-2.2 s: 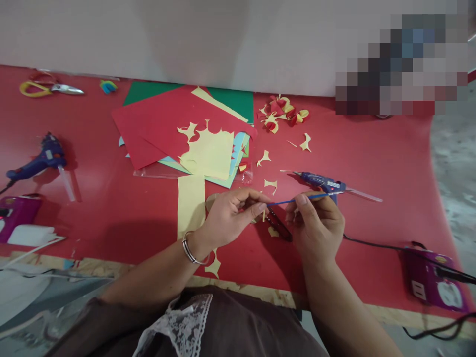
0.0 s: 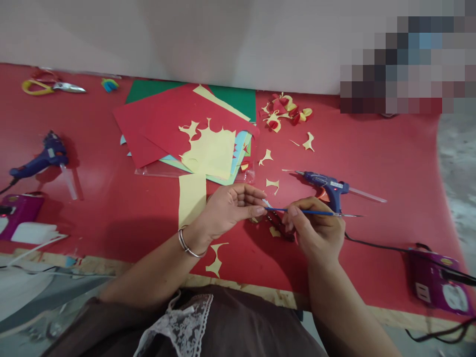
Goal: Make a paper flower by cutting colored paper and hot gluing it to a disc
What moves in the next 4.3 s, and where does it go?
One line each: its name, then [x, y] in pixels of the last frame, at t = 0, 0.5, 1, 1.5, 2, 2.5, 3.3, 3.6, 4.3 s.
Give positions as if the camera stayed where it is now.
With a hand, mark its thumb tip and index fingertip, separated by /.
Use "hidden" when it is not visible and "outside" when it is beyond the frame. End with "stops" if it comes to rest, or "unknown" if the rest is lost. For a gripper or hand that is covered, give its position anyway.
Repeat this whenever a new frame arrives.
thin blue paintbrush: [312, 212] [312, 213] [314, 214] [317, 211] [319, 209] [304, 206] [255, 219] stops
small yellow paper petal: [266, 205] [261, 207] [266, 205] [266, 201] [259, 192] [255, 190] [268, 205] stops
left hand: [270, 213]/[263, 200] [265, 202]/[264, 192] [271, 208]/[260, 185] [270, 208]/[258, 189] [263, 195]/[247, 185] [261, 193]/[249, 189] [273, 206]/[266, 206] [276, 209]/[266, 208] [276, 205]/[266, 202]
right hand: [288, 205]/[287, 217] [289, 204]/[287, 219] [290, 205]/[289, 217] [298, 202]/[297, 214] [304, 200]/[302, 212] [282, 204]/[287, 220] [275, 209]/[272, 206] stops

